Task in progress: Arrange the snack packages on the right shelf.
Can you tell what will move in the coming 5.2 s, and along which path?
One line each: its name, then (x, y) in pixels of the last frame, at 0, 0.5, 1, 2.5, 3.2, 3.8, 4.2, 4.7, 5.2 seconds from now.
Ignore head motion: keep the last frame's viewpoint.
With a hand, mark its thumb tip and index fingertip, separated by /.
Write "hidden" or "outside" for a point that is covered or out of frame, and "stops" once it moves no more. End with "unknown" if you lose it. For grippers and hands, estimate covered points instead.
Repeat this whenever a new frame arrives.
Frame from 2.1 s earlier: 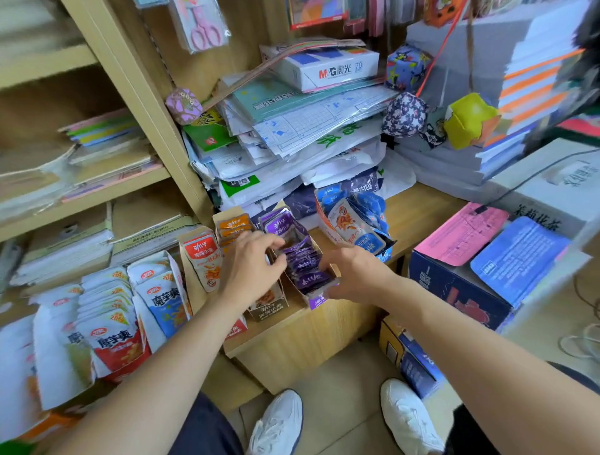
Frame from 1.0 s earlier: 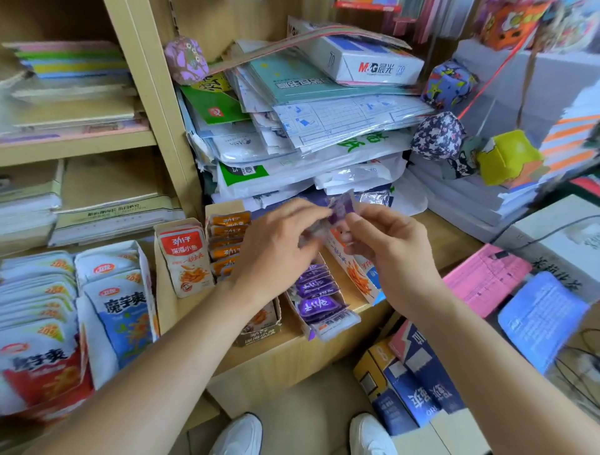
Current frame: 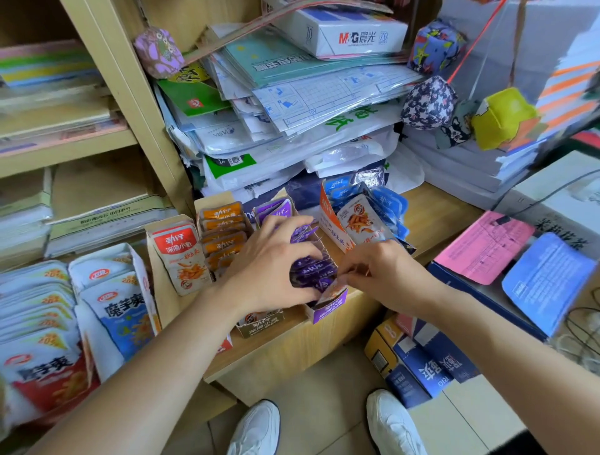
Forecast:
purple snack display box: (306, 265) (310, 260) (313, 255) (298, 249) (313, 257) (309, 258) (308, 254) (313, 254) (321, 275)
purple and white snack packet: (333, 291) (342, 273) (351, 265) (328, 280) (326, 283) (326, 283) (326, 283) (326, 283) (332, 312)
left hand: (322, 296)/(321, 259) (322, 291)/(322, 266) (304, 259)/(312, 261) (264, 196)/(264, 181) (322, 266)/(320, 244) (307, 249)/(317, 251) (328, 285)/(324, 253) (300, 256)/(309, 259) (317, 288)/(327, 278)
right hand: (339, 277)/(338, 275) (351, 261)/(351, 265) (357, 260)/(356, 256) (330, 269)/(326, 248) (337, 265)/(346, 250) (340, 298)/(334, 284) (343, 316)/(330, 264) (350, 311)/(331, 287) (353, 332)/(331, 316)

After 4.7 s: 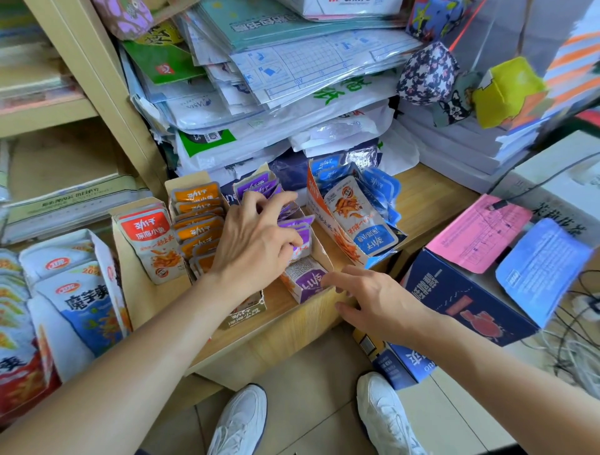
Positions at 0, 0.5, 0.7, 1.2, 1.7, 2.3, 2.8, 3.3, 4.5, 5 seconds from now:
purple snack display box: (292, 244) (300, 270) (297, 267) (271, 231) stops
purple and white snack packet: (306, 278) (312, 307) (312, 304) (307, 297) (307, 271) (304, 245) (307, 237) (302, 257) (312, 267) (300, 258)
left hand: (283, 243)/(293, 246) (301, 278)/(312, 267) (302, 278)/(314, 268) (320, 320)/(321, 275) (311, 283)/(309, 270) (305, 272)/(284, 251) (284, 253)/(284, 224) (294, 274)/(288, 237) (294, 257)/(290, 246) (262, 201)/(262, 196)
right hand: (335, 301)/(316, 276) (338, 324)/(316, 307) (337, 323)/(317, 297) (335, 314)/(334, 305) (334, 267)/(335, 265) (306, 262)/(316, 225) (317, 247)/(324, 230) (315, 269)/(304, 226) (332, 268)/(335, 264) (319, 271)/(307, 257)

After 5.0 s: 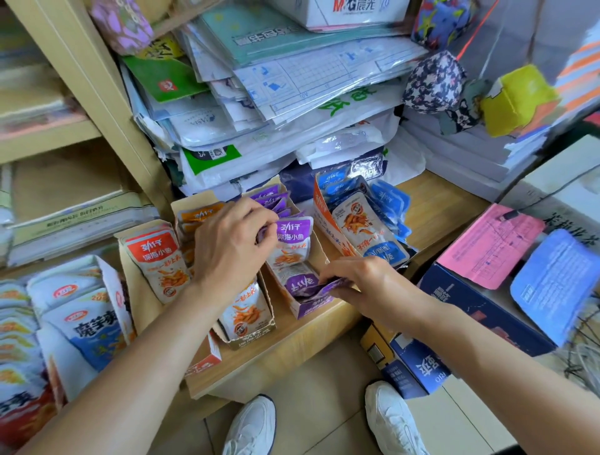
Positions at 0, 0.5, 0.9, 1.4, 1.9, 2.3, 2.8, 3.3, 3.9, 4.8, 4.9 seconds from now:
purple and white snack packet: (314, 286) (297, 258) (279, 269) (297, 252) (296, 255) (311, 266) (302, 268) (289, 255) (291, 269) (299, 257) (299, 260)
left hand: (270, 220)/(270, 215) (285, 240)/(264, 186) (283, 229)/(258, 193) (281, 226)/(268, 192) (279, 249)/(267, 204) (292, 278)/(287, 223) (281, 244)/(277, 241) (266, 216)/(265, 216) (274, 248)/(260, 215) (275, 231)/(262, 220) (269, 231)/(261, 217)
right hand: (330, 290)/(318, 276) (306, 256)/(312, 229) (281, 277)/(306, 208) (294, 257)/(300, 228) (292, 260)/(297, 222) (308, 269)/(314, 225) (300, 272)/(307, 236) (293, 248)/(304, 226) (286, 276)/(291, 223) (290, 266)/(299, 215) (293, 269)/(298, 217)

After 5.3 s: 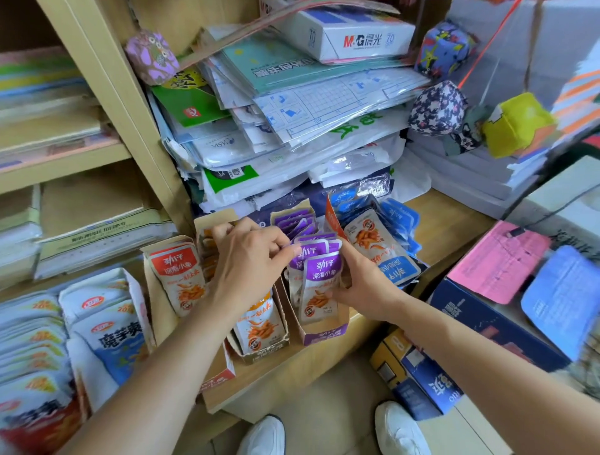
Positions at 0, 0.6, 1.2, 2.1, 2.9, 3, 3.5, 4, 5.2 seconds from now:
purple snack display box: (313, 281) (313, 281) (313, 281) (313, 281) (313, 281) (313, 281) (306, 279) (309, 273) (295, 278)
purple and white snack packet: (320, 284) (322, 312) (324, 307) (326, 311) (314, 298) (316, 292) (316, 294) (314, 290) (313, 282)
left hand: (301, 242)/(286, 249) (299, 246)/(283, 231) (269, 229)/(280, 217) (295, 267)/(295, 271) (300, 273)/(282, 252) (296, 268)/(286, 262) (309, 266)/(282, 235) (298, 276)/(260, 249) (295, 261)/(275, 236)
right hand: (325, 289)/(323, 242) (313, 296)/(325, 211) (317, 287)/(309, 220) (322, 296)/(313, 229) (303, 285)/(310, 252) (302, 279)/(313, 242) (311, 283)/(320, 222) (307, 291)/(315, 244) (302, 267)/(307, 240)

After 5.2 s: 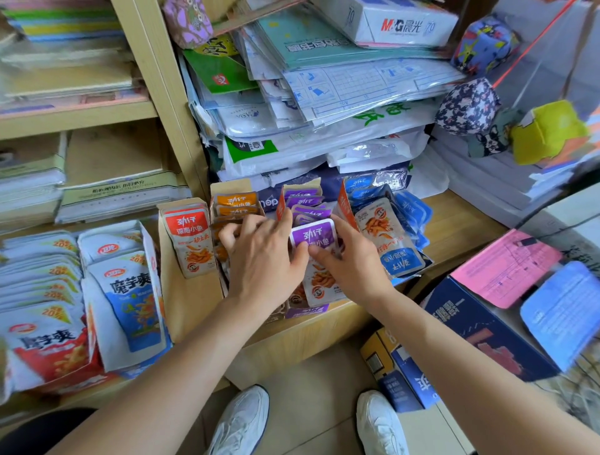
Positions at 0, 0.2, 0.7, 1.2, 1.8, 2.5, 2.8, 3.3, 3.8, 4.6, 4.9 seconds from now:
purple and white snack packet: (318, 261) (317, 260) (305, 264) (302, 265) (306, 281) (304, 275) (305, 275) (305, 275) (310, 272) (305, 274) (304, 273)
left hand: (303, 237)/(287, 211) (297, 248)/(281, 216) (297, 269)/(277, 207) (293, 261)/(281, 224) (278, 244)/(280, 234) (271, 218)/(282, 204) (272, 206)/(278, 195) (281, 211)/(273, 212) (273, 211)/(265, 208) (277, 275)/(269, 237) (281, 282)/(276, 239)
right hand: (309, 245)/(317, 219) (308, 243)/(323, 216) (313, 256)/(324, 223) (316, 284)/(337, 224) (314, 267)/(316, 223) (307, 237)/(314, 193) (311, 237)/(312, 202) (305, 246)/(310, 201) (310, 244)/(313, 210) (305, 276)/(313, 224) (305, 283)/(308, 230)

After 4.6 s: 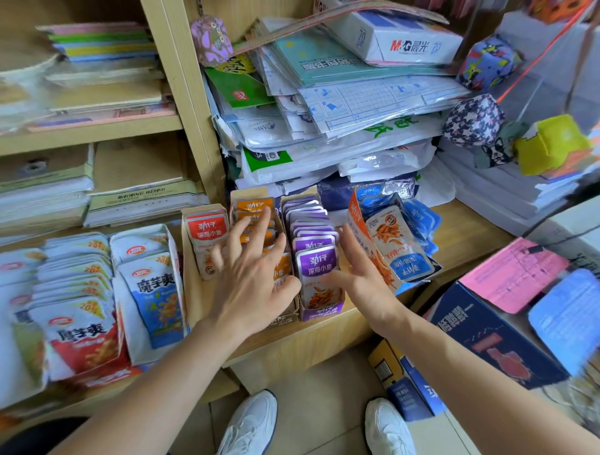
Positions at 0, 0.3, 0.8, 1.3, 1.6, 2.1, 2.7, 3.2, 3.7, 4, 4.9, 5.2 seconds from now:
blue and orange snack display box: (393, 238) (393, 238) (393, 238) (393, 238) (393, 238) (396, 246) (383, 250) stops
blue and white snack packet: (397, 243) (397, 243) (397, 243) (397, 243) (397, 243) (396, 248) (367, 251) (344, 199) (333, 183) (366, 184) (374, 210) hidden
bunch of blue snack packets: (421, 221) (421, 221) (421, 221) (421, 221) (421, 221) (421, 221) (405, 230) (406, 228) (403, 227) (408, 228) (414, 242) (418, 245)
left hand: (294, 276)/(284, 241) (297, 283)/(291, 244) (305, 279)/(316, 255) (317, 272)/(320, 257) (378, 261)/(384, 240) (409, 252)/(414, 226) (373, 241)/(375, 224) (342, 186)/(335, 185) (332, 191)/(319, 143) (362, 174)/(365, 162) (373, 205)/(376, 206) (399, 232)/(396, 215)
right hand: (320, 279)/(327, 229) (319, 285)/(323, 235) (303, 315)/(328, 259) (331, 304)/(339, 253) (437, 251)/(453, 221) (409, 277)/(424, 227) (400, 243)/(416, 217) (401, 247)/(410, 204) (402, 238)/(405, 204) (404, 237)/(411, 204) (410, 238)/(415, 215) (422, 232)/(422, 223)

